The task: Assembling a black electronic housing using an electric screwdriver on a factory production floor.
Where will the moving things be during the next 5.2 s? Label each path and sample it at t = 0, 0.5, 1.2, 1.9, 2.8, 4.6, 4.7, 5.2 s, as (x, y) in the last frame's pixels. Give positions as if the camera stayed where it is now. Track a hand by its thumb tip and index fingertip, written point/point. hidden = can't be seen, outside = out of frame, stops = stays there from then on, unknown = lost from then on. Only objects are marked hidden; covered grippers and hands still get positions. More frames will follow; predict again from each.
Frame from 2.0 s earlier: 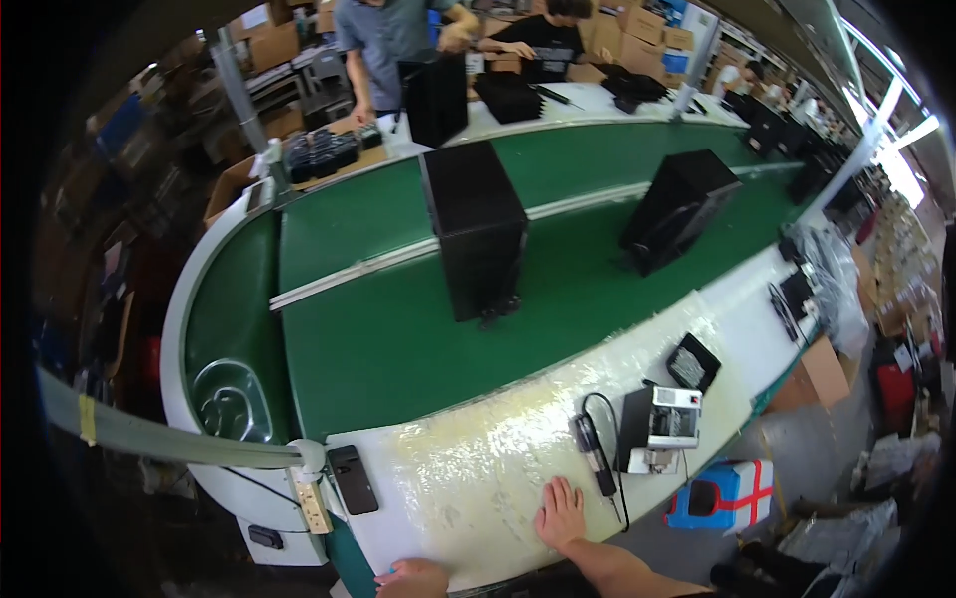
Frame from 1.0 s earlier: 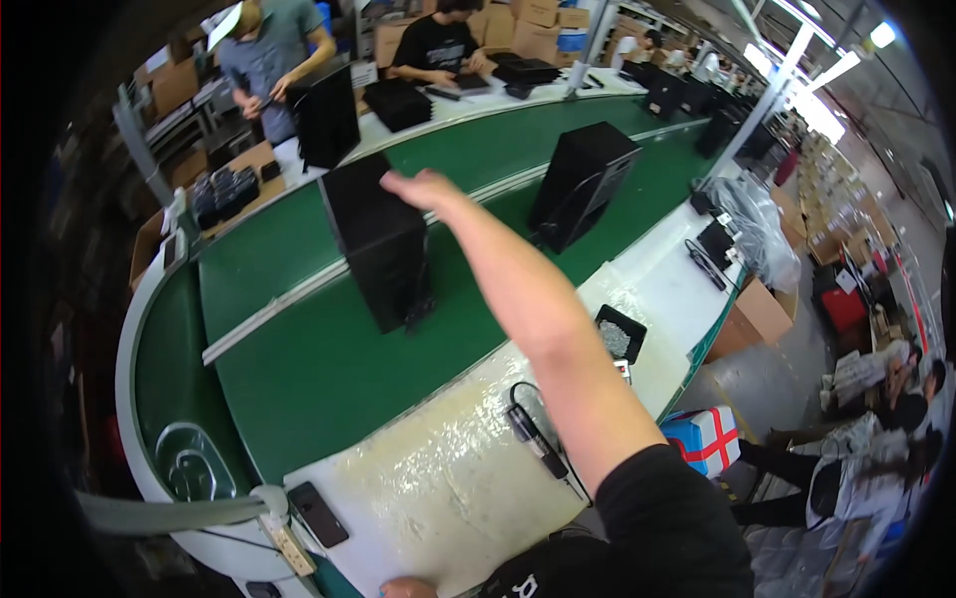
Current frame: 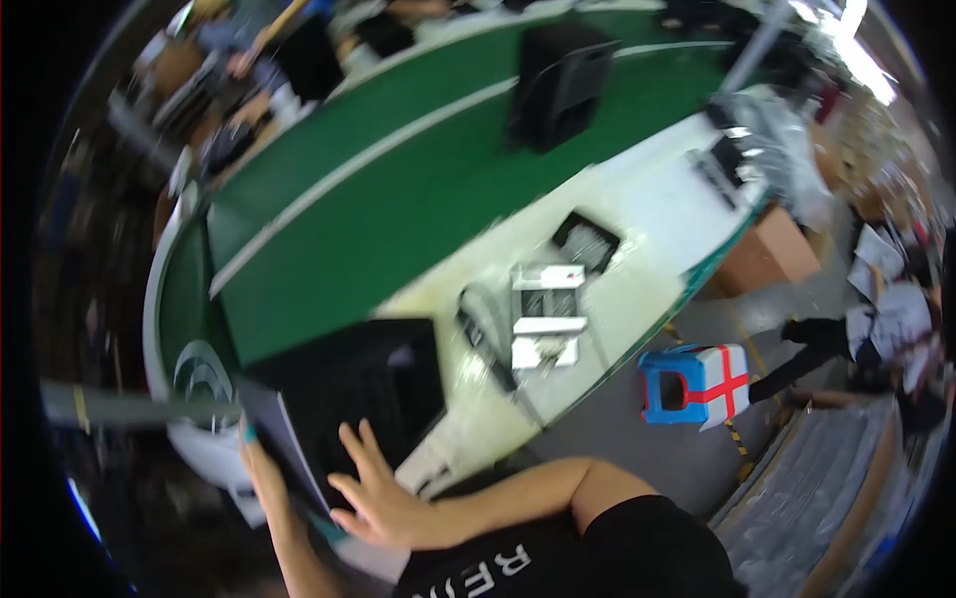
black ribbed electronic housing: (347, 404) (382, 438) (405, 450) (401, 454) (386, 446) (391, 444) (391, 441) (411, 425)
black corded electric screwdriver: (487, 351) (487, 351) (487, 351) (478, 329) (592, 366) (601, 389) (601, 382) (564, 403)
left hand: (244, 430)/(251, 414) (298, 496)/(299, 480) (287, 476)/(298, 457) (421, 465)/(413, 423) (469, 422)/(463, 397) (472, 416)/(462, 393) (473, 410)/(463, 388) (430, 474)/(408, 428)
right hand: (334, 512)/(334, 476) (441, 384)/(427, 381) (462, 380)/(451, 360) (476, 337)/(488, 316) (582, 351)/(606, 335) (616, 383)/(644, 351) (607, 371)/(633, 348) (559, 396)/(596, 364)

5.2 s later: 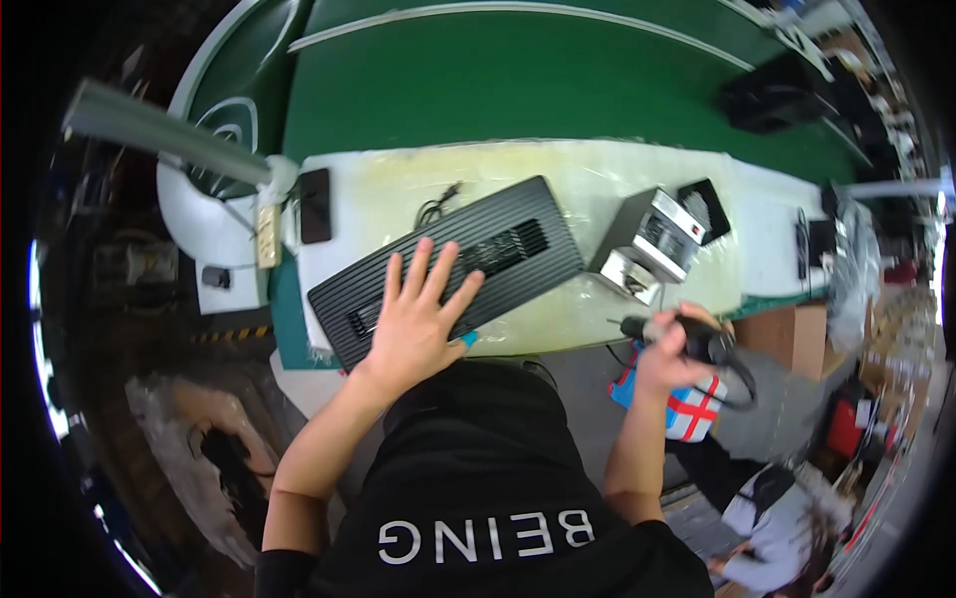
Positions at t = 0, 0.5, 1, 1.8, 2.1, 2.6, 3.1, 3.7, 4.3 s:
black ribbed electronic housing: (445, 272) (434, 285) (439, 281) (454, 266) (470, 248) (463, 261) (450, 274) (452, 272) (461, 271)
black corded electric screwdriver: (680, 338) (551, 409) (504, 404) (724, 368) (689, 305) (661, 409) (387, 468) (386, 472) (331, 448)
left hand: (467, 337)/(482, 275) (468, 337)/(480, 277) (472, 343)/(487, 281) (457, 325)/(473, 270) (485, 305)/(497, 248) (406, 365)/(397, 319) (418, 366)/(415, 323) (421, 368)/(419, 324) (426, 369)/(425, 329)
right hand: (681, 328)/(716, 319) (532, 474)/(690, 404) (460, 442)/(515, 388) (703, 354)/(739, 337) (682, 292)/(717, 295) (660, 457)/(738, 380) (385, 542)/(379, 490) (374, 561)/(367, 513) (339, 501)/(298, 456)

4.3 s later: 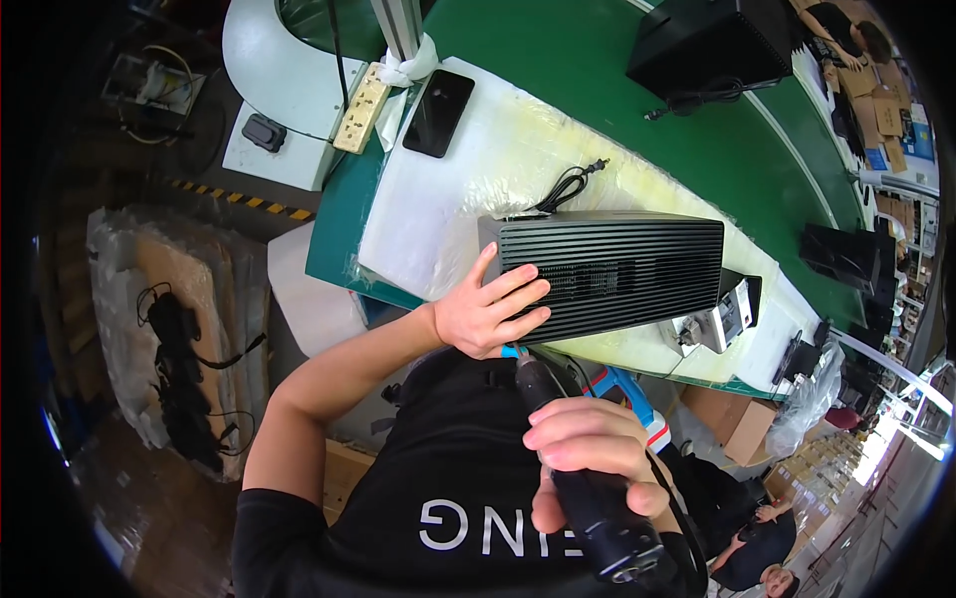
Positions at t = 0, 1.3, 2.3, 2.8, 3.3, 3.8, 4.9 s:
black ribbed electronic housing: (603, 275) (606, 248) (617, 267) (613, 265) (589, 266) (587, 265) (601, 271)
black corded electric screwdriver: (586, 466) (691, 356) (754, 400) (744, 384) (826, 339) (826, 322) (740, 385)
left hand: (517, 347)/(542, 311) (442, 216)/(417, 168) (651, 265)/(662, 224) (673, 278)/(691, 252) (676, 284)/(690, 257) (676, 285)/(689, 257) (597, 251)/(603, 213)
right hand: (520, 512)/(653, 493) (699, 354)/(684, 324) (766, 401)/(776, 405) (750, 385)/(758, 382) (841, 378)/(861, 344) (828, 342)/(858, 313) (743, 386)/(756, 384)

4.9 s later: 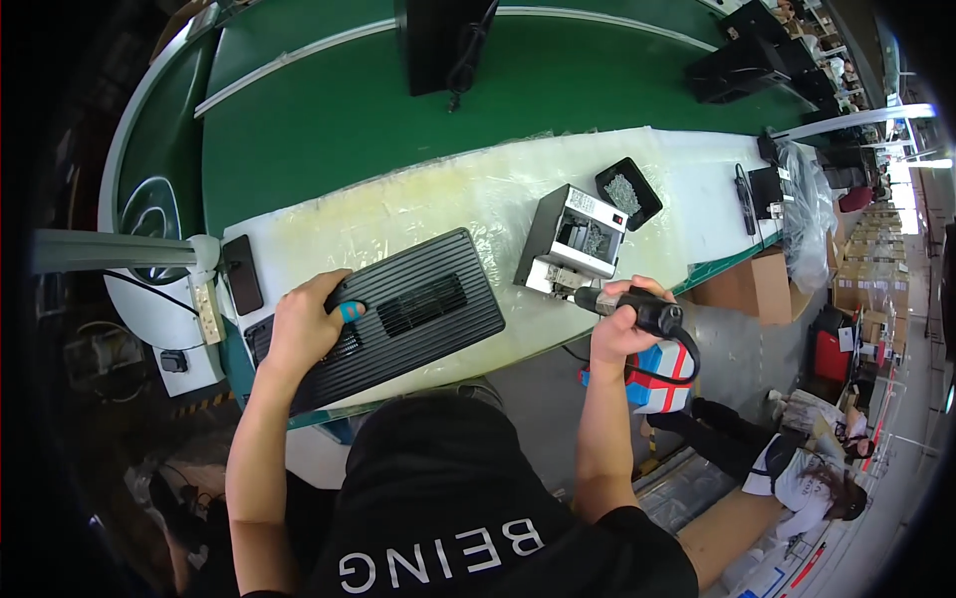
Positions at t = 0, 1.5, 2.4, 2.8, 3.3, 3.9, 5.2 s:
black ribbed electronic housing: (381, 318) (368, 346) (418, 315) (408, 323) (376, 354) (382, 344) (410, 311)
black corded electric screwdriver: (630, 308) (353, 301) (615, 314) (512, 405) (245, 366) (257, 341) (620, 300)
left hand: (359, 309)/(346, 273) (370, 312)/(374, 286) (303, 338)/(280, 308) (346, 347)/(318, 315) (353, 344)/(324, 315) (355, 331)/(326, 303) (319, 348)/(299, 325)
right hand: (626, 310)/(661, 287) (300, 371)/(287, 228) (610, 318)/(636, 287) (547, 546)/(609, 350) (237, 436)/(200, 288) (239, 390)/(239, 241) (619, 311)/(659, 282)

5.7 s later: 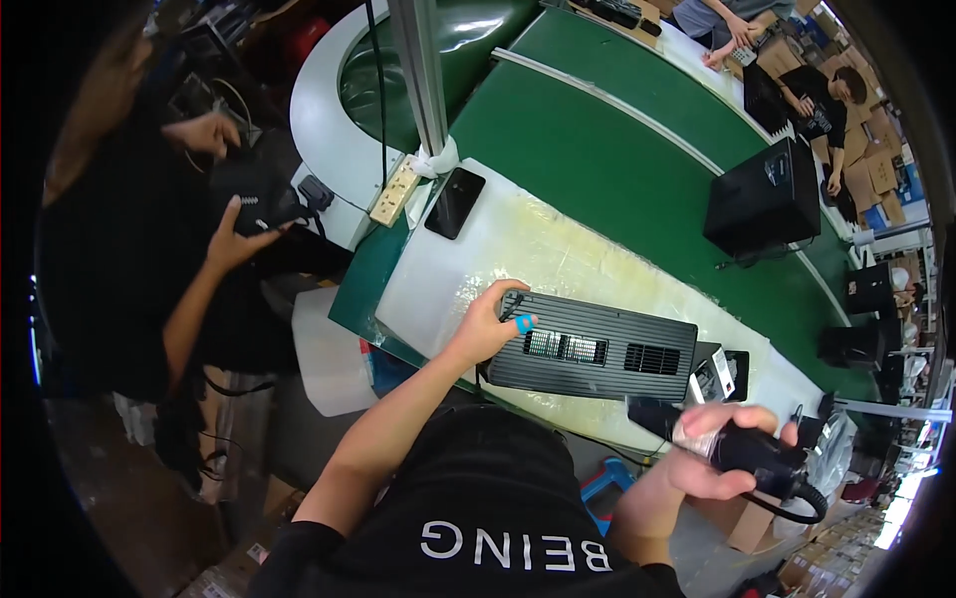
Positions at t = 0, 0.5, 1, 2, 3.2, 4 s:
black ribbed electronic housing: (592, 347) (562, 357) (577, 356) (587, 344) (488, 267) (506, 268)
black corded electric screwdriver: (717, 441) (581, 277) (557, 273) (681, 424) (625, 357) (625, 357)
left hand: (533, 320)/(525, 289) (542, 323)/(533, 292) (547, 325)/(539, 292) (525, 299)/(523, 321) (408, 244)/(414, 186) (396, 276)/(397, 241)
right hand: (751, 501)/(795, 417) (571, 330)/(655, 224) (543, 300)/(617, 215) (719, 393)/(697, 381) (588, 322)/(553, 318) (605, 341)/(590, 317)

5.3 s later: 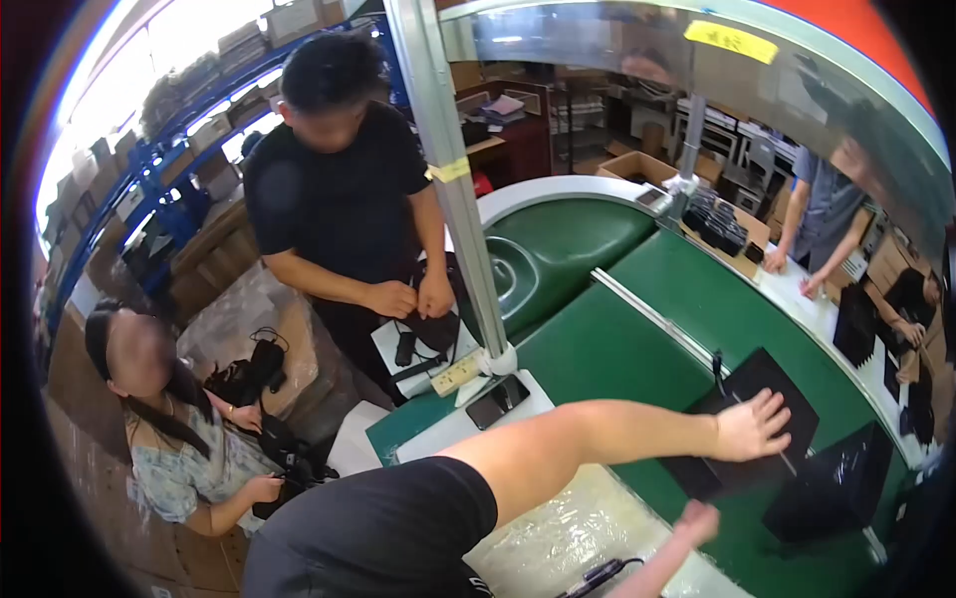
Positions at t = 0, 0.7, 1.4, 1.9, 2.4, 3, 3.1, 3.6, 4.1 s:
black ribbed electronic housing: (739, 429) (735, 451) stops
black ribbed electronic housing: (832, 486) (832, 486) outside outside (553, 479) (494, 478) (486, 472) (507, 496) (497, 512)
left hand: (762, 446)/(784, 430) (529, 538)/(555, 523) (528, 539)/(548, 526) outside (491, 427)/(490, 420) (413, 402)/(426, 398) (397, 397)/(410, 398) (402, 418)/(422, 430) (416, 436)/(423, 423)

